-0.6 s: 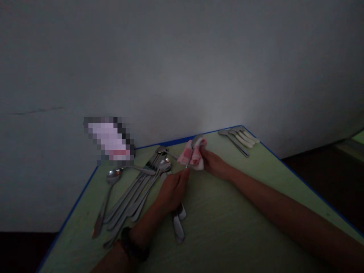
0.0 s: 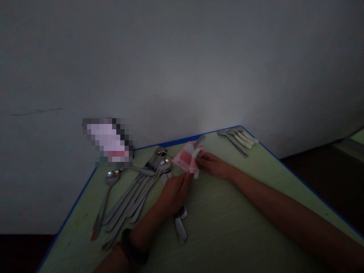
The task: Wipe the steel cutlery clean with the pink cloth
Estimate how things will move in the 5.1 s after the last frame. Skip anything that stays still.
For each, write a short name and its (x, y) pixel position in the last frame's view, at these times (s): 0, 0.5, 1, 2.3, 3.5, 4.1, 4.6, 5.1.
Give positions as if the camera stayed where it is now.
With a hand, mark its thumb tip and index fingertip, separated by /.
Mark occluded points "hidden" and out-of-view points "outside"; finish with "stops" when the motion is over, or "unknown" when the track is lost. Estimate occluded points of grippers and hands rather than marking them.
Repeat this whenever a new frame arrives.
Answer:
pink and white striped cloth: (188, 159) (194, 156) (195, 154) (199, 152) (200, 150) (204, 148) (201, 151) (197, 156)
long steel spoon: (191, 167) (192, 170) (192, 169) (195, 168) (193, 167) (197, 161) (201, 156) (200, 152)
left hand: (193, 174)/(190, 189) (194, 176)/(193, 187) (194, 174)/(192, 187) (194, 175)/(197, 179) (192, 173)/(198, 178) (194, 178)/(199, 177) (196, 180)/(199, 184) (195, 177)/(197, 186)
right hand: (196, 160)/(191, 163) (198, 154)/(195, 154) (201, 149)/(197, 152) (201, 147)/(198, 147) (203, 147)/(202, 143) (205, 143)/(203, 145) (203, 143)/(201, 145) (198, 153)/(195, 153)

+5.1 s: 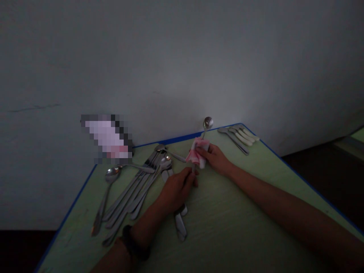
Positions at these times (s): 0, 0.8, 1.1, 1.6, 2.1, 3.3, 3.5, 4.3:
long steel spoon: (200, 149) (199, 149) (199, 149) (199, 149) (199, 149) (198, 149) (199, 151) (193, 159)
left hand: (195, 175)/(197, 183) (195, 175)/(197, 184) (195, 175)/(197, 185) (194, 175)/(196, 184) (194, 175)/(196, 184) (195, 174)/(195, 188) (196, 177)/(194, 190) (192, 172)/(192, 184)
right hand: (198, 150)/(195, 151) (198, 150)/(195, 151) (196, 151)/(194, 151) (195, 153)/(193, 151) (194, 154)/(193, 152) (194, 155)/(192, 153) (200, 146)/(196, 149) (204, 141)/(200, 144)

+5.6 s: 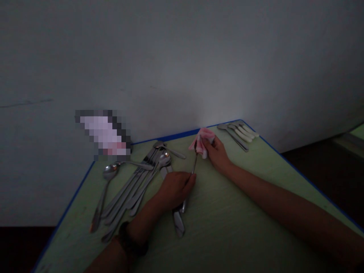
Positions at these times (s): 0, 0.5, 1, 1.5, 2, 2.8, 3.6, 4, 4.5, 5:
pink and white striped cloth: (202, 142) (196, 150) (200, 144) (189, 162) (195, 164) (194, 168) stops
long steel spoon: (193, 167) (192, 170) (183, 165) (185, 162) (195, 156) (212, 131) (233, 135) stops
left hand: (196, 176)/(188, 189) (196, 175)/(189, 189) (186, 166)/(184, 183) (189, 168)/(186, 182) (190, 168)/(190, 179) (192, 174)/(194, 167) (194, 176)/(195, 169) stops
right hand: (204, 139)/(201, 135) (196, 148)/(194, 147) (203, 139)/(198, 139) (191, 155)/(188, 153) (193, 152)/(196, 158) (209, 135)/(205, 132) (237, 132)/(232, 132) stops

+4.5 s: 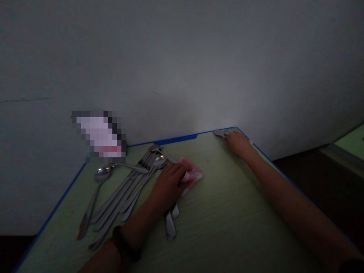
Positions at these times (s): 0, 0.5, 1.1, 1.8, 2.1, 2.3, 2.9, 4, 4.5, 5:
pink and white striped cloth: (191, 174) (191, 173) (191, 173) (190, 173) (188, 173) (183, 177) (182, 167) (187, 160) stops
round-bowled steel spoon: (146, 184) (146, 184) (146, 184) (146, 184) (146, 184) (146, 184) hidden (160, 182) (149, 189) (167, 175)
steel table knife: (169, 214) (169, 214) (169, 214) (169, 214) (169, 214) (169, 214) (169, 214) (169, 214) (134, 227) hidden
steel table knife: (175, 211) (175, 211) (175, 211) (175, 211) (175, 211) (175, 211) (175, 211) (175, 211) (142, 224) hidden
left hand: (190, 181)/(191, 173) (190, 181)/(191, 174) (191, 180)/(191, 174) (191, 181)/(191, 173) (189, 182)/(190, 173) (188, 181)/(186, 173) (172, 167)/(173, 161) (170, 176)/(171, 183) (168, 175)/(163, 188) (171, 164)/(179, 167)
right hand: (231, 140)/(226, 140) (230, 140)/(228, 140) (230, 142)/(229, 140) (219, 141)/(216, 135) (190, 159)/(187, 153) (185, 177)/(181, 167) (191, 164)/(186, 158) (194, 159)/(191, 154) (193, 159)/(189, 154) (191, 160)/(189, 154)

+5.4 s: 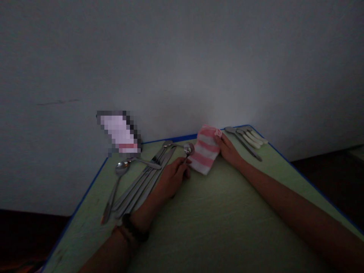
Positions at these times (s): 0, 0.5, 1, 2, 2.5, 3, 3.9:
round-bowled steel spoon: (182, 168) (182, 164) (182, 164) (190, 159) (192, 162) (192, 167) (195, 169)
left hand: (186, 164)/(191, 165) (185, 162)/(188, 160) (185, 163)/(186, 160) (188, 165)/(190, 158) (192, 167)/(188, 167) (193, 169)/(190, 170) (195, 175)/(193, 178)
right hand: (217, 137)/(210, 134) (221, 132)/(213, 130) (223, 133)/(213, 131) (226, 134)/(215, 136) unknown

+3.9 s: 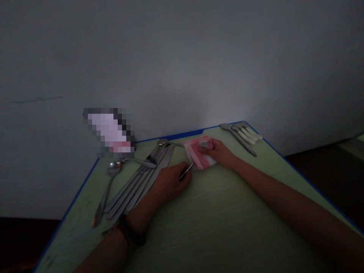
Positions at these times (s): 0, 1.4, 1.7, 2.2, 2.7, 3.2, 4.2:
pink and white striped cloth: (200, 152) (211, 138) (204, 140) (209, 140) (207, 144) (213, 136) (203, 145)
round-bowled steel spoon: (190, 167) (183, 152) (192, 157) (187, 153) (188, 157) (185, 152) (191, 158)
left hand: (190, 173)/(188, 176) (182, 162)/(183, 161) (188, 168)/(189, 167) (185, 163)/(186, 162) (187, 165)/(188, 162) (183, 163)/(184, 160) (188, 168)/(189, 167)
right hand: (200, 150)/(198, 146) (213, 136)/(213, 132) (214, 133)/(209, 133) (211, 138)/(209, 134) (210, 141)/(208, 136) (217, 135)/(219, 131) (203, 146)/(200, 143)

